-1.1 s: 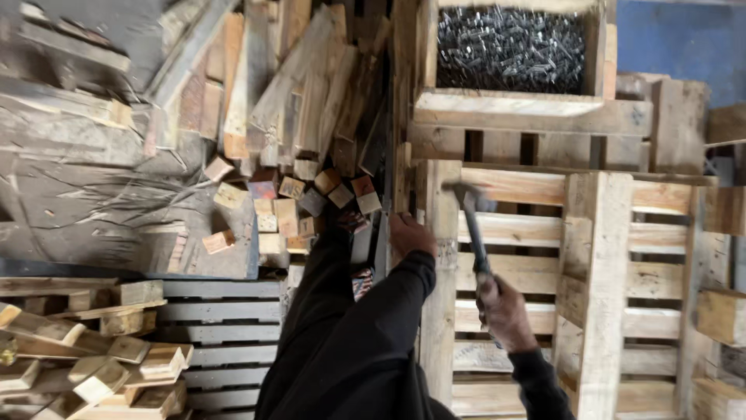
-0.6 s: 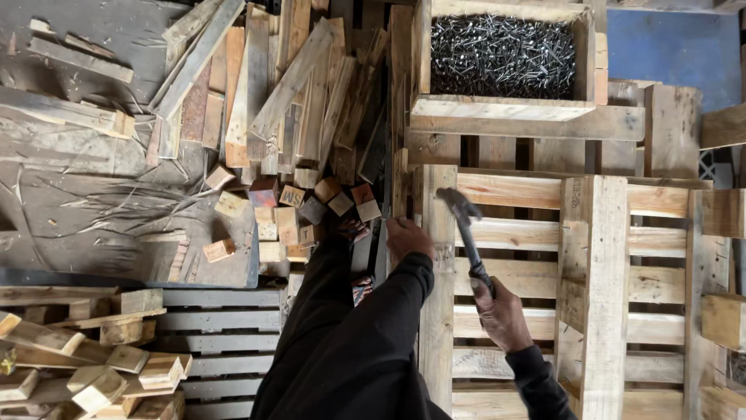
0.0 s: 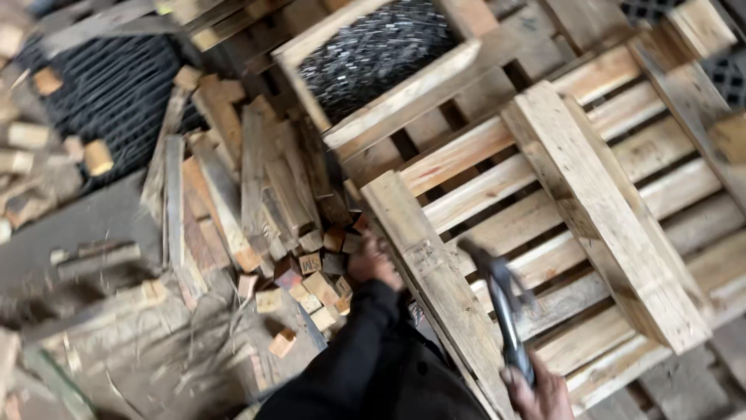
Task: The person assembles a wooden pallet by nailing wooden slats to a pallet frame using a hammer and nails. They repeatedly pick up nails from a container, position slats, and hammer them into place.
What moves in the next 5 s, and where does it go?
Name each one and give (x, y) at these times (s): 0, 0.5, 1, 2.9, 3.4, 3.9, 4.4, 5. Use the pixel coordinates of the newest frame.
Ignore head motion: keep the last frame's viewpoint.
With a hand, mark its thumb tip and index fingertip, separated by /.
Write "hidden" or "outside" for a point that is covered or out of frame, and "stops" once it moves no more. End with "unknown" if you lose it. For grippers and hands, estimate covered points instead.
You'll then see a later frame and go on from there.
claw hammer: (507, 321) outside outside outside outside outside (512, 406) outside
small bunch of nails: hidden (460, 261) (441, 265) (456, 253) (455, 257) (455, 253) (441, 271) (420, 296)
left hand: (365, 230)/(369, 227) (460, 257)/(467, 253) (455, 270)/(452, 270) (462, 257)/(460, 247) (462, 260)/(462, 254) (464, 257)/(462, 256) (465, 248)/(460, 248) (419, 278)/(423, 287)
right hand: (499, 361)/(507, 355) outside outside outside outside outside outside outside

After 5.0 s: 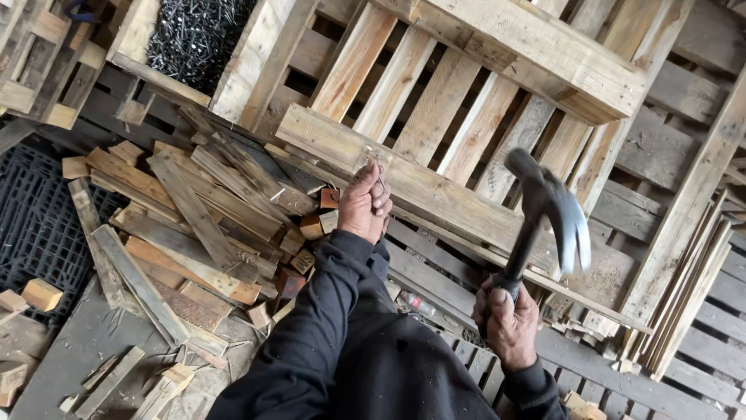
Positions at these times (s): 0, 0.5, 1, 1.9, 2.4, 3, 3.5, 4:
claw hammer: (525, 245) (497, 253) (484, 241) hidden hidden hidden (450, 238) (468, 267)
left hand: (368, 164)/(378, 172) (405, 175)/(407, 170) (414, 184)/(414, 178) (376, 119)/(375, 118) (373, 118)/(375, 118) (366, 116)/(370, 116) (365, 114)/(370, 116) (371, 124)/(373, 123)
right hand: (490, 283)/(480, 283) (476, 289)/(472, 294) (468, 281)/(462, 281) (661, 285)/(608, 269) (699, 254)/(650, 236) (637, 251)/(610, 235) (466, 270)/(463, 287) (469, 283)/(469, 286)

